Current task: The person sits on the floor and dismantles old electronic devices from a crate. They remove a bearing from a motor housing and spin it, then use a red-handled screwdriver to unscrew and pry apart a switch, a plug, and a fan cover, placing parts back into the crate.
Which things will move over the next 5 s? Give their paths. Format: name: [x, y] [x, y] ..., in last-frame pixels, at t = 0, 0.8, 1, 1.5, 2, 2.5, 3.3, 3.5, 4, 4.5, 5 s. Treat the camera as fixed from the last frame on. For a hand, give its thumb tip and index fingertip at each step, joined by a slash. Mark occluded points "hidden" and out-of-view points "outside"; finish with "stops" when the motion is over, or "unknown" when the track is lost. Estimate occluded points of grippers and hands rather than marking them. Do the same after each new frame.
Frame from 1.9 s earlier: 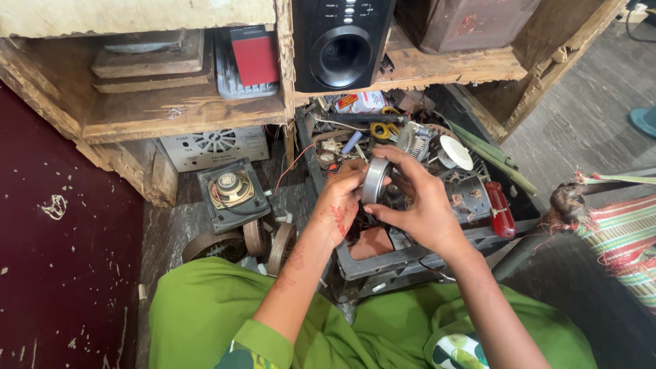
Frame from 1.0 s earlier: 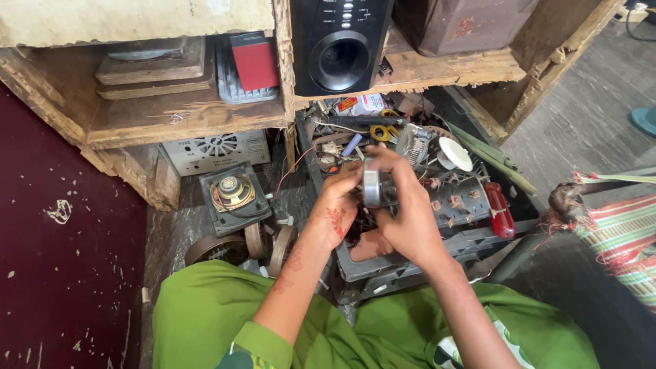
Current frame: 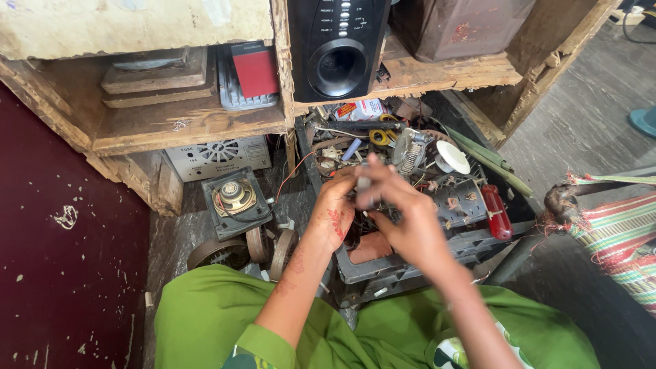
silver metal ball bearing: [366, 187] [376, 188] [378, 189] [377, 185] [367, 174] [367, 167] [360, 163] [366, 170] [363, 167] [359, 163] [363, 160]
left hand: [354, 175]/[363, 168] [366, 175]/[369, 176] [365, 176]/[367, 177] [358, 172]/[361, 171] [355, 171]/[366, 168] [358, 167]/[362, 167] [347, 166]/[351, 164] [347, 167]/[351, 166] [347, 168]/[348, 166] stops
right hand: [367, 225]/[359, 189] [394, 187]/[391, 175] [386, 220]/[398, 188] [389, 163]/[384, 150] [371, 249]/[375, 249] [360, 187]/[371, 153] [377, 248]/[390, 255] [381, 168]/[378, 153] [373, 218]/[387, 192] [380, 236]/[370, 250] [357, 248]/[367, 243]

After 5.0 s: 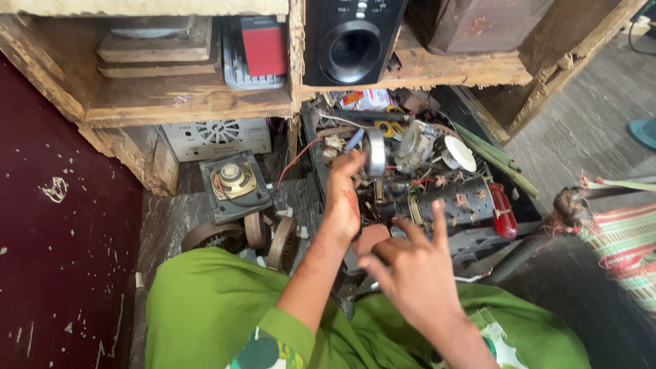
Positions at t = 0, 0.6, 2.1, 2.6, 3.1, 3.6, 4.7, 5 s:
silver metal ball bearing: [375, 153] [371, 152] [373, 166] [374, 161] [373, 178] hidden [381, 165] [379, 166]
left hand: [357, 155]/[359, 153] [356, 153]/[357, 151] [356, 155]/[364, 151] [365, 160]/[363, 158] [368, 168]/[366, 164] [368, 160]/[374, 160] [367, 157]/[377, 158] [367, 158]/[381, 155]
right hand: [369, 245]/[378, 241] [372, 249]/[368, 248] [364, 138]/[376, 119] [372, 157]/[374, 139] [369, 190]/[377, 161] [372, 153]/[376, 122] [392, 197]/[395, 206] [363, 191]/[377, 155]

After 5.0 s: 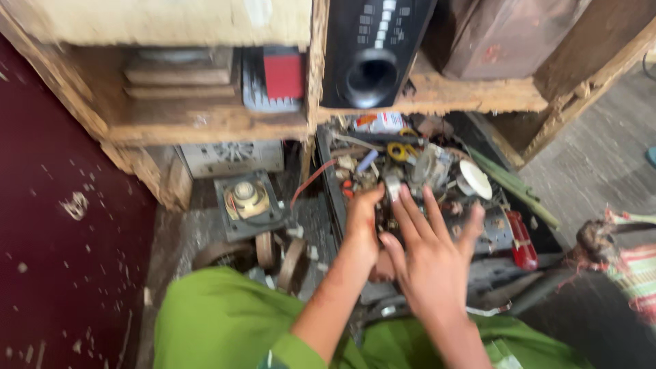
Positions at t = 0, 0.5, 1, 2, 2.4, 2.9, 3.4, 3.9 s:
silver metal ball bearing: [394, 195] [382, 186] [399, 189] [406, 186] [411, 185] [432, 195] [433, 193] [419, 178]
left hand: [380, 184]/[394, 182] [367, 184]/[381, 176] [358, 173]/[399, 176] [365, 163]/[417, 173] [375, 167]/[424, 176] [392, 182]/[412, 182] [363, 168]/[425, 184] [336, 171]/[413, 171]
right hand: [380, 223]/[395, 186] [414, 245]/[428, 222] [378, 213]/[422, 164] [380, 209]/[431, 181] [404, 218]/[434, 165] [409, 216]/[458, 173] [407, 214]/[457, 163] [410, 247]/[417, 226]

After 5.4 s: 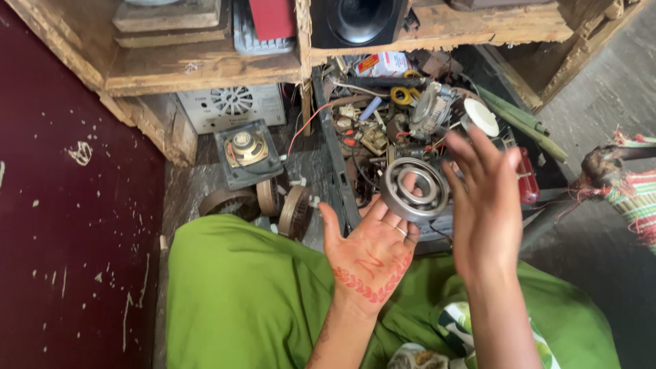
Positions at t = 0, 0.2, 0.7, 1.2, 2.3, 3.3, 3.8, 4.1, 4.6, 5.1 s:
silver metal ball bearing: [415, 189] [401, 193] [387, 191] [380, 189] [354, 184] [329, 175] [333, 184] [351, 190] [347, 190] [337, 181]
left hand: [315, 199]/[384, 193] [304, 206]/[383, 183] [291, 211]/[371, 188] [283, 205]/[359, 185] [264, 206]/[338, 185] [250, 201]/[311, 179] [260, 207]/[323, 182] [261, 206]/[332, 189] [253, 202]/[332, 182] [245, 197]/[326, 177]
right hand: [520, 154]/[467, 126] [492, 200]/[441, 160] [444, 195]/[422, 163] [473, 210]/[425, 188] [442, 248]/[390, 254] [460, 241]/[426, 283] [380, 283]/[379, 263] [413, 165]/[401, 134] [438, 177]/[406, 178] [460, 202]/[427, 189]

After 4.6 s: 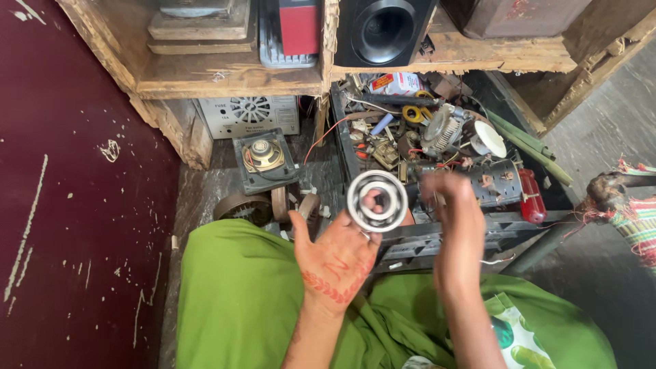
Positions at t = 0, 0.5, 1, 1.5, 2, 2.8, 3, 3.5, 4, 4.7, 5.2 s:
silver metal ball bearing: [377, 201] [369, 191] [381, 194] [369, 192] [363, 188] [394, 206] [389, 207] [383, 210] [386, 207] [388, 205] [372, 203]
left hand: [288, 206]/[364, 192] [282, 202]/[359, 187] [289, 198]/[377, 184] [280, 196]/[367, 180] [278, 198]/[359, 179] [289, 198]/[389, 194] [284, 196]/[385, 190] [280, 199]/[377, 192] [283, 203]/[378, 195] [285, 200]/[381, 192] [273, 199]/[372, 187]
right hand: [464, 194]/[430, 192] [482, 217]/[449, 204] [471, 205]/[451, 182] [478, 232]/[432, 245] [415, 246]/[393, 240] [416, 202]/[429, 177] [407, 207]/[416, 182] [371, 230]/[382, 164] [396, 202]/[407, 164] [374, 216]/[385, 149] [362, 214]/[372, 163]

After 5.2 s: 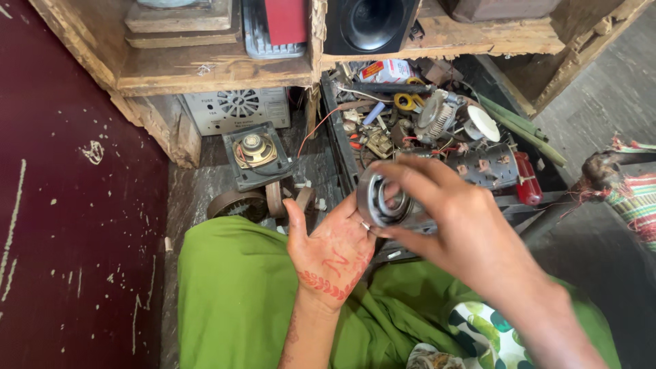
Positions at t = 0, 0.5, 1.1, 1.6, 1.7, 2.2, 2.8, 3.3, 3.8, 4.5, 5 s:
silver metal ball bearing: [384, 195] [396, 202] [390, 195] [392, 194] [392, 192] [403, 197] [407, 199] [415, 205] [410, 194] [388, 157] [430, 145]
left hand: [279, 195]/[382, 179] [283, 200]/[392, 189] [280, 198]/[386, 180] [280, 203]/[382, 182] [277, 202]/[383, 177] [294, 199]/[395, 184] [293, 202]/[396, 181] [304, 206]/[406, 192] [304, 202]/[401, 183] [347, 175]/[371, 144] [434, 153]/[432, 139]
right hand: [377, 207]/[384, 154] [390, 210]/[408, 150] [376, 206]/[390, 154] [411, 205]/[426, 148] [396, 225]/[400, 159] [406, 224]/[415, 158] [410, 229]/[421, 158] [435, 173]/[452, 153] [471, 180]/[465, 217] [426, 182]/[429, 187] [442, 177]/[444, 183]

